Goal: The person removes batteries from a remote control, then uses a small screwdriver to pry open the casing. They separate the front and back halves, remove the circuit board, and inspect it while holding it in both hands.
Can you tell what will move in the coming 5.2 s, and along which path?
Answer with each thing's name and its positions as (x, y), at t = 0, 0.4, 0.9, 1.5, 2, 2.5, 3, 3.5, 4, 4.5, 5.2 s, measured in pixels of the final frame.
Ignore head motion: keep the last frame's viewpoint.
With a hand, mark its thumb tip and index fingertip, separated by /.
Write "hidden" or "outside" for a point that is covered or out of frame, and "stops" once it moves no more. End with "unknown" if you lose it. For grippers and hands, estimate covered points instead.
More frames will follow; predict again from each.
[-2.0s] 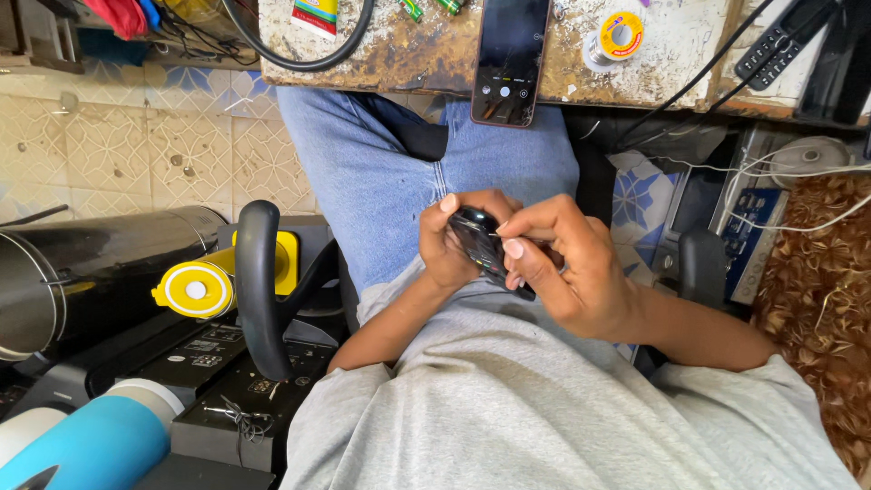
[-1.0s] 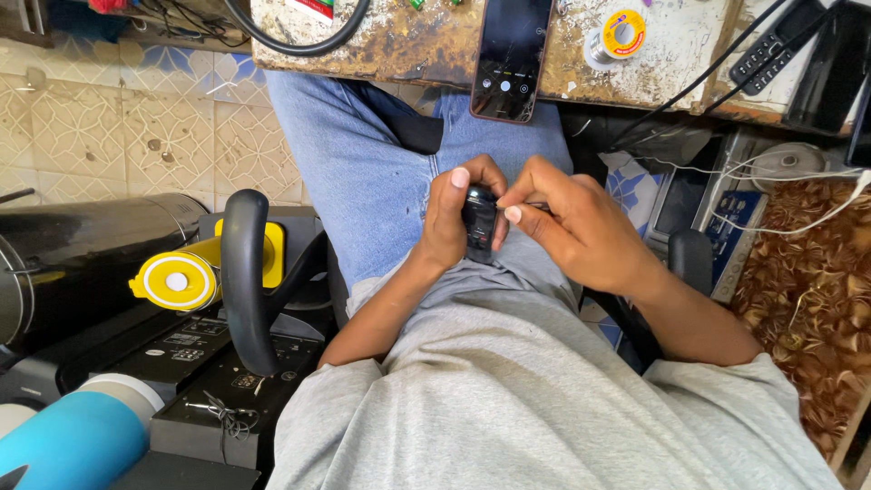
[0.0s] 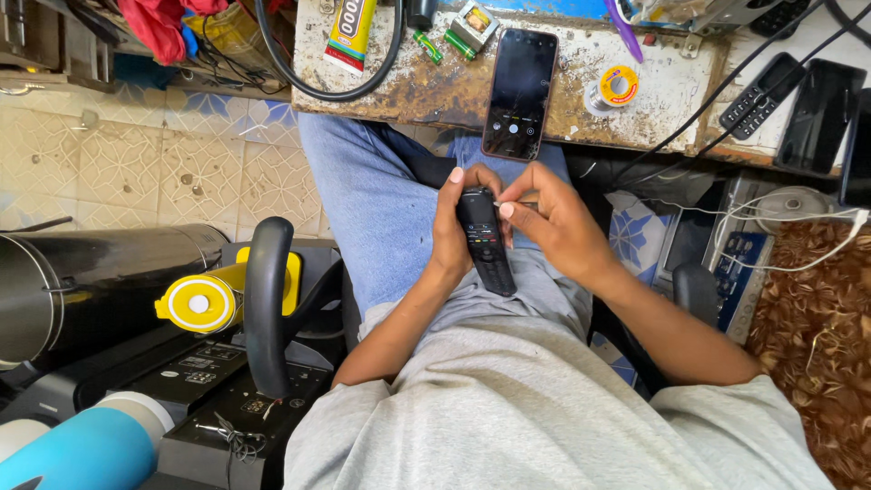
black remote control body (back casing): (486, 242) (487, 235) (467, 228) (475, 228) (473, 218) (458, 230) (456, 227) (475, 238) (468, 230) (486, 230) (499, 229)
remote front cover with rubber keypad: (486, 242) (487, 235) (462, 228) (473, 230) (473, 218) (454, 230) (453, 227) (472, 238) (466, 230) (486, 230) (499, 229)
small metal pry tool: (498, 203) (490, 212) (478, 225) (485, 218) (478, 226) (470, 235) (469, 229) (468, 223) hidden hidden (510, 212)
left hand: (458, 179)/(505, 204) (459, 173)/(502, 198) (407, 171)/(467, 211) (420, 164)/(477, 200) (434, 156)/(480, 189) (417, 169)/(442, 215) (429, 172)/(455, 219) (456, 158)/(470, 196) (446, 158)/(463, 196) (473, 170)/(476, 196) (484, 174)/(495, 200)
right hand: (504, 214)/(501, 204) (503, 211)/(503, 203) (492, 239)/(486, 230) (495, 224)/(493, 217) (498, 222)/(496, 213) (488, 247)/(479, 244) (486, 252)/(480, 247) (484, 232)/(479, 226) (484, 226)/(479, 222) (503, 227)/(499, 220) (518, 220)/(515, 211)

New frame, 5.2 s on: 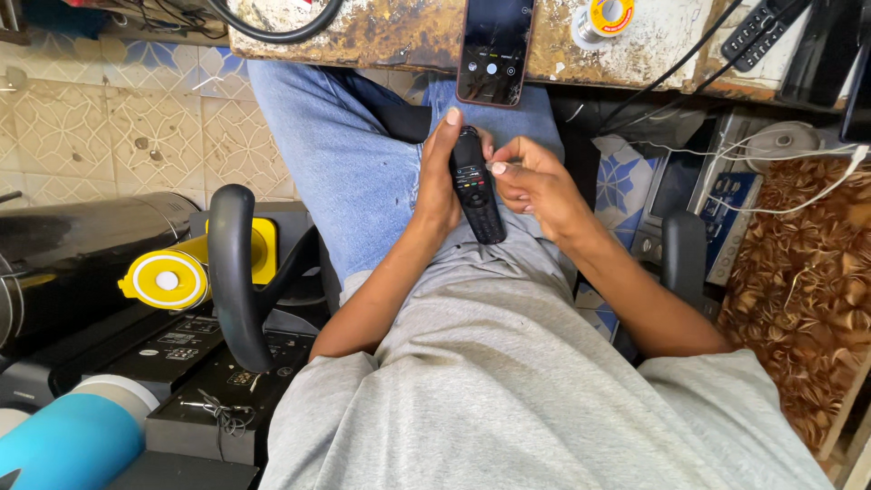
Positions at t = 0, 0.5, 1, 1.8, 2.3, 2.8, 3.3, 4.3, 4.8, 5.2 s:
black remote control body (back casing): (476, 186) (445, 175) (449, 175) (456, 180) (441, 156) (448, 160) (436, 151) (446, 133) (450, 139) (449, 143)
remote front cover with rubber keypad: (476, 186) (441, 178) (449, 178) (452, 185) (443, 157) (448, 160) (439, 151) (466, 88) (484, 82) (507, 67)
green and white circuit board: hidden hidden hidden hidden hidden hidden hidden (470, 143) (464, 150) (462, 159)
small metal pry tool: (489, 166) hidden hidden (487, 181) (510, 125) (536, 64) outside stops
left hand: (456, 125)/(471, 154) (381, 116)/(428, 148) (402, 129)/(434, 159) (370, 105)/(418, 133) (349, 112)/(406, 113) (335, 113)/(395, 115) (335, 116)/(381, 123) (392, 112)/(416, 82) (387, 111)/(434, 82) (389, 113)/(445, 82)
right hand: (497, 174)/(494, 164) (484, 213)/(476, 205) (484, 205)/(477, 199) (495, 190)/(489, 178) (466, 215)/(471, 210) (556, 37)/(551, 39) (459, 196)/(470, 127) (510, 139)/(487, 104) (522, 118)/(511, 95) (544, 99)/(526, 96)

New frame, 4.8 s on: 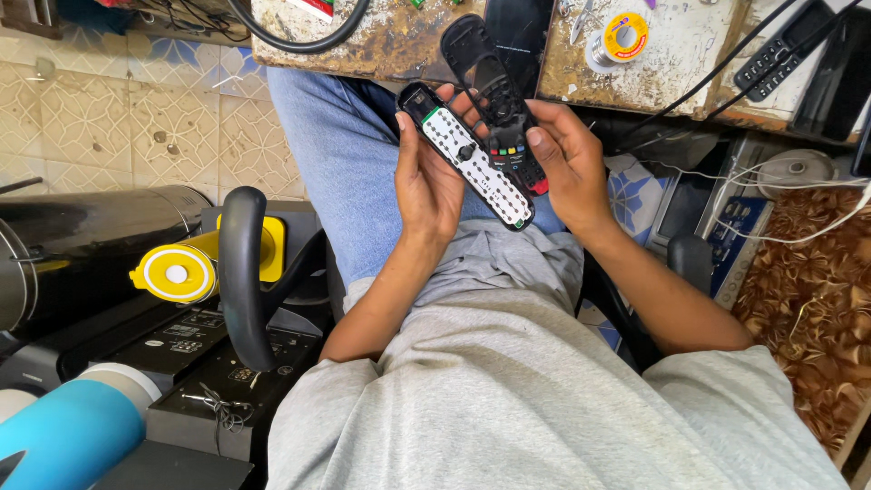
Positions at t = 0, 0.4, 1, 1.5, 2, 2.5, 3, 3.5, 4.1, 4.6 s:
black remote control body (back casing): (461, 154) (460, 159) (461, 161) (462, 161) (460, 162) (460, 166) (457, 175) (447, 169) (466, 170) (481, 176)
remote front cover with rubber keypad: (498, 101) (521, 87) (546, 99) (550, 99) (537, 109) (557, 167) (560, 198) (568, 85) (549, 46) (550, 55)
green and white circuit board: (475, 166) (472, 175) (472, 176) (472, 177) (470, 177) (470, 182) (467, 189) (456, 185) (475, 188) (486, 194)
left hand: (402, 124)/(449, 98) (403, 127)/(460, 99) (405, 128)/(461, 104) (404, 127)/(462, 104) (404, 127)/(460, 105) (405, 130)/(463, 108) (408, 136)/(460, 118) (392, 133)/(448, 108) (414, 134)/(482, 111) (445, 134)/(507, 123)
right hand: (533, 139)/(523, 114) (556, 121)/(539, 116) (560, 122)/(546, 113) (559, 99)/(561, 118) (551, 129)/(563, 115) (559, 175)/(568, 162) (568, 206)/(580, 194) (598, 101)/(588, 80) (542, 100)/(577, 35) (556, 130)/(558, 133)

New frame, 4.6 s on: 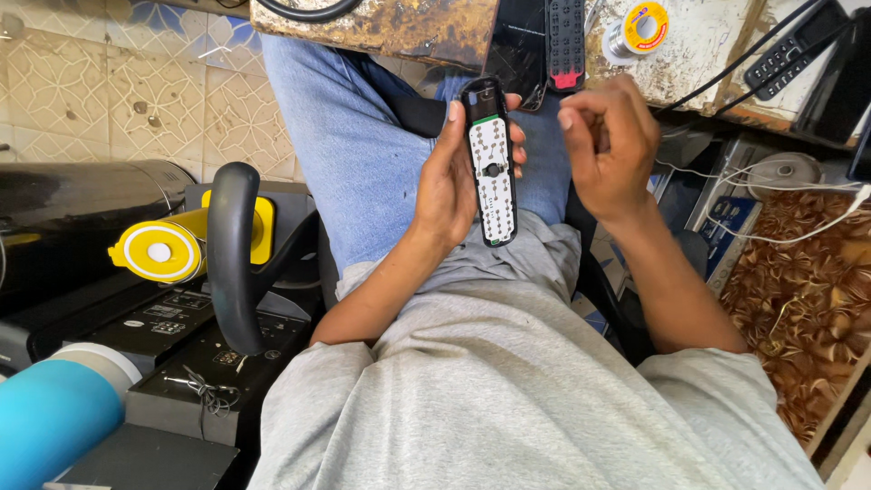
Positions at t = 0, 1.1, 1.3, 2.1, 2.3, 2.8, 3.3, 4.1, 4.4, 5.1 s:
black remote control body (back casing): (489, 161) (502, 179) (504, 173) (492, 168) (492, 166) (490, 159) (461, 161) (442, 167) (442, 165) (435, 151)
green and white circuit board: (493, 180) (512, 204) (514, 207) (557, 216) (567, 210) (549, 188) (516, 165) (501, 176) (498, 174) (458, 180)
left hand: (455, 114)/(518, 107) (508, 138)/(536, 138) (503, 123)/(533, 125) (465, 111)/(525, 115) (464, 109)/(526, 114) (456, 107)/(522, 114) (442, 121)/(473, 97) (427, 129)/(453, 119) (428, 128)/(453, 118) (432, 123)/(451, 122)
right hand: (570, 116)/(571, 119) (531, 150)/(545, 159) (530, 171)/(550, 162) (601, 191)/(606, 179) (638, 187)/(640, 178) (650, 207)/(650, 206) (614, 203)/(608, 204) (590, 218)/(588, 218) (585, 218)/(585, 215) (541, 206)/(532, 197)

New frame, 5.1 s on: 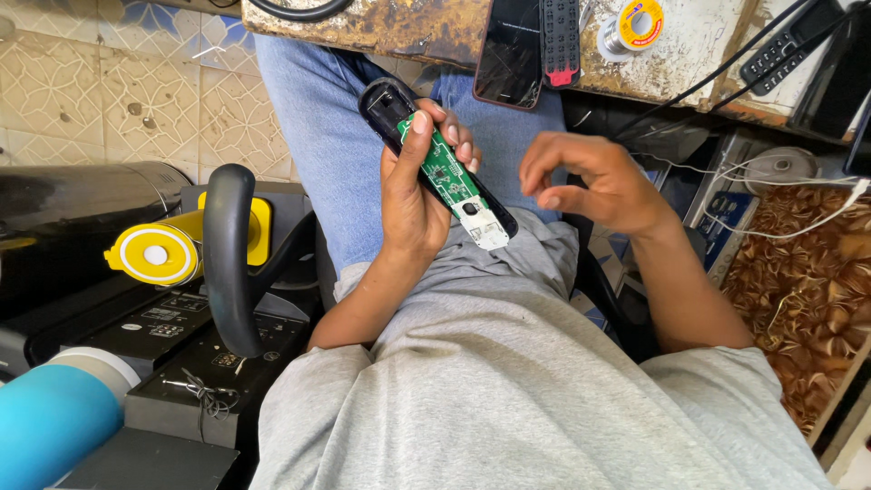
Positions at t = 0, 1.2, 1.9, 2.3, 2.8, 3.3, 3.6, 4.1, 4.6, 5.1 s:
black remote control body (back casing): (430, 154) (434, 161) (440, 166) (442, 165) (446, 164) (442, 160) (440, 157) (454, 159) (454, 156) (460, 79)
green and white circuit board: (453, 182) (454, 183) (457, 185) (458, 185) (459, 185) (454, 177) (452, 173) (510, 181) (570, 167) (583, 156)
left hand: (426, 126)/(446, 124) (389, 125)/(467, 107) (394, 126)/(480, 106) (398, 128)/(483, 108) (401, 125)/(483, 106) (393, 116)/(467, 98) (390, 111)/(461, 96) (401, 111)/(468, 95) (407, 103)/(471, 94) (428, 47)/(440, 28)
right hand: (537, 207)/(528, 199) (493, 242)/(516, 238) (493, 244)/(509, 242) (492, 244)/(509, 243) (491, 245)/(514, 244) (492, 238)/(496, 213) (484, 236)/(478, 223) (555, 224)/(548, 204) (636, 194)/(619, 172) (647, 182)/(630, 162)

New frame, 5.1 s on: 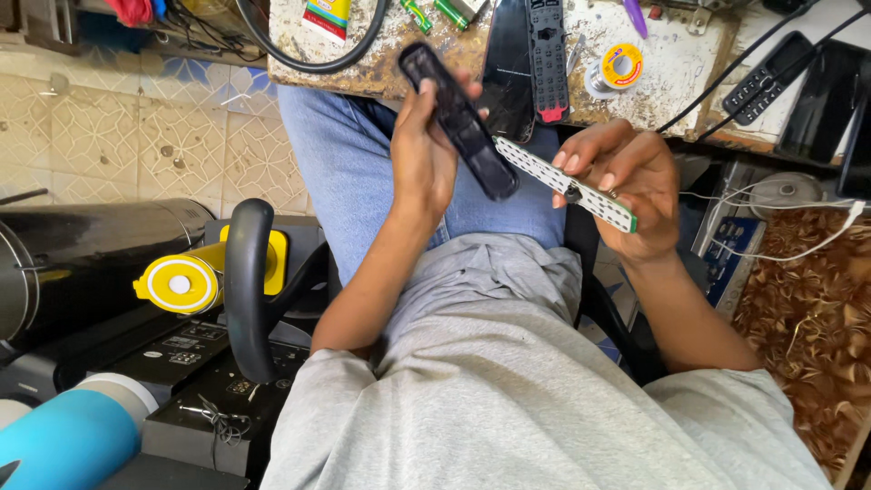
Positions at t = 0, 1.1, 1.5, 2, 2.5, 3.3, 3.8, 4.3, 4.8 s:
black remote control body (back casing): (457, 121) (519, 93) (519, 93) (519, 93) (519, 93) (519, 93) (519, 93) hidden hidden
green and white circuit board: (566, 185) (550, 210) (511, 256) (511, 270) (511, 271) (508, 269) (509, 260) stops
left hand: (430, 94)/(441, 78) (524, 181)/(573, 180) (496, 244)/(539, 252) (495, 261)/(552, 247) (490, 277)/(536, 283) (480, 270)/(545, 242) (480, 261)/(536, 251) (484, 258)/(531, 279) (475, 258)/(536, 228)
right hand: (624, 207)/(609, 190) (535, 286)/(532, 281) (536, 328)/(526, 320) (539, 340)/(533, 333) (534, 342)/(529, 334) (537, 344)/(540, 332) (530, 329)/(523, 323) (525, 327)/(522, 319) (522, 324)/(518, 316)

